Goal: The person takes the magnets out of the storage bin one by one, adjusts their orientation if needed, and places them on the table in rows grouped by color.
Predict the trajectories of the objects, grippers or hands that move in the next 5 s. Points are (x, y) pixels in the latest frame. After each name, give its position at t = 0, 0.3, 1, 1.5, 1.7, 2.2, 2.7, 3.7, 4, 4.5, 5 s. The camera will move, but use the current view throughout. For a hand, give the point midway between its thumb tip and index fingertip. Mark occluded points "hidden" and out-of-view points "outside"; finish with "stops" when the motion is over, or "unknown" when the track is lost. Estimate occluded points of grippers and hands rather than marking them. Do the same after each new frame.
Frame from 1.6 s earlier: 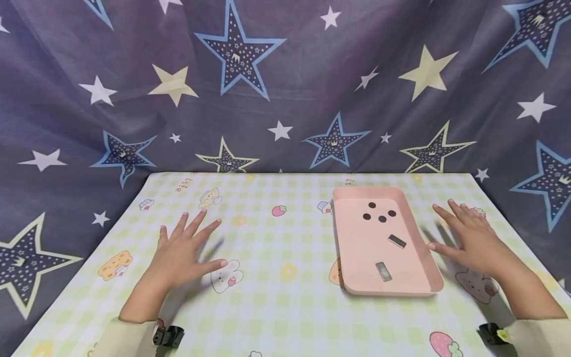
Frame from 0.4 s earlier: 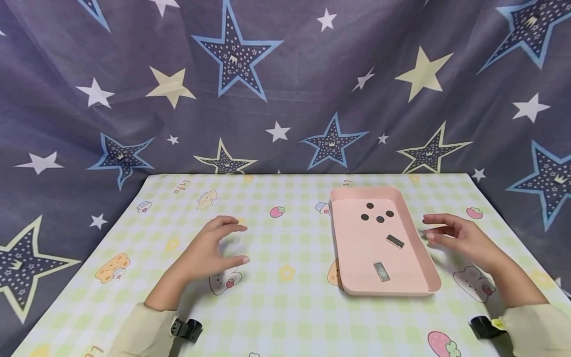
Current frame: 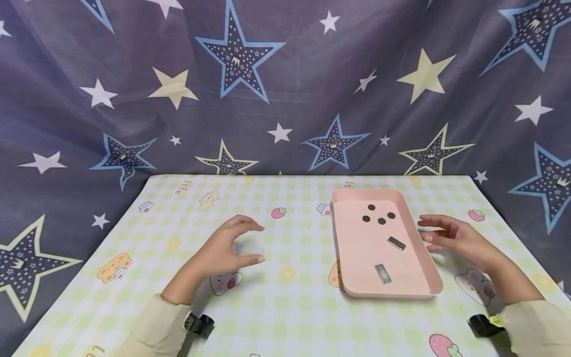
left hand: (258, 244) (268, 242) (291, 239) (310, 239) (316, 240) (332, 239) (344, 240) (370, 244) (377, 244) (385, 245) (386, 253)

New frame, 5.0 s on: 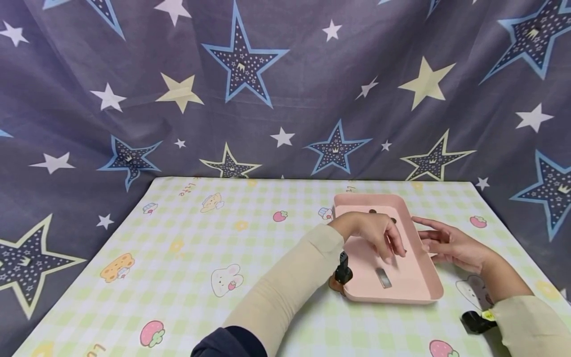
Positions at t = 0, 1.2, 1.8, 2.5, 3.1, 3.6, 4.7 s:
silver rectangular magnet: (383, 278) (388, 273) (390, 275) (400, 262) (394, 254) (384, 247) (346, 232)
left hand: (387, 257) (376, 267) (376, 268) (386, 256) (380, 247) (369, 242) (332, 229)

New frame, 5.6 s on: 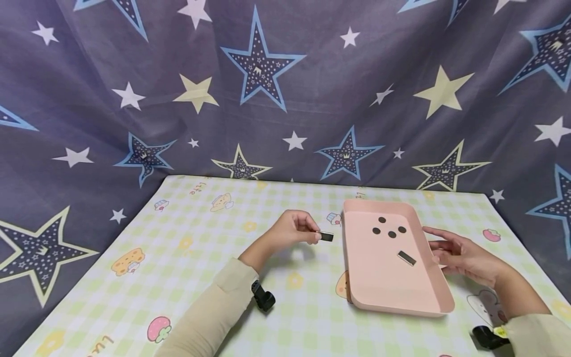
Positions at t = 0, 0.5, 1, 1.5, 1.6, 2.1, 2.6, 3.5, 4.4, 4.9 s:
silver rectangular magnet: (325, 237) (315, 235) (311, 237) stops
left hand: (312, 235) (304, 233) (300, 233) (298, 235) (298, 234) (295, 238) (296, 238) (298, 238) (308, 229) (322, 225)

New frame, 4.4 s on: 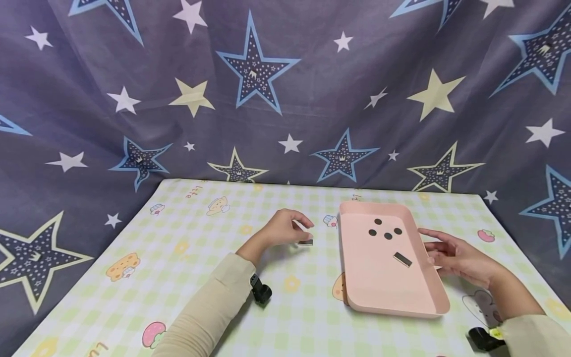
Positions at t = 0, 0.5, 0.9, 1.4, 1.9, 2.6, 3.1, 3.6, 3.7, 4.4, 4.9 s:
left hand: (305, 231) (318, 227) (331, 229) (349, 233) (367, 237) (389, 239) (401, 243) (404, 242) (403, 243) (395, 249) (390, 256)

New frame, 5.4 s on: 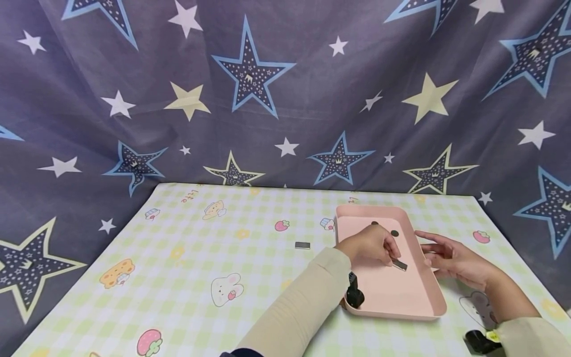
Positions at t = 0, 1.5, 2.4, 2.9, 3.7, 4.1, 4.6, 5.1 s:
silver rectangular magnet: (399, 264) (401, 264) (398, 251) (388, 248) (370, 247) (359, 247) (343, 248) (325, 248)
left hand: (386, 260) (389, 260) (389, 247) (379, 244) (359, 242) (348, 243) (332, 244) (315, 244)

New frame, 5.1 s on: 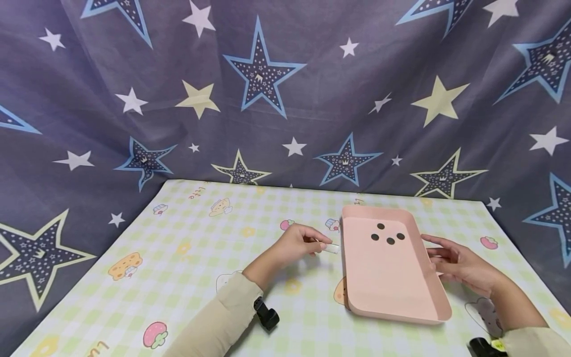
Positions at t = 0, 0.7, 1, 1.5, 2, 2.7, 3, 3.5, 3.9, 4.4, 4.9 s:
silver rectangular magnet: (331, 248) (304, 241) (297, 240) (284, 239) (276, 240) stops
left hand: (320, 243) (294, 237) (287, 236) (276, 235) (268, 236) (263, 241) (263, 241) (264, 242) (265, 237) (271, 234) (282, 231)

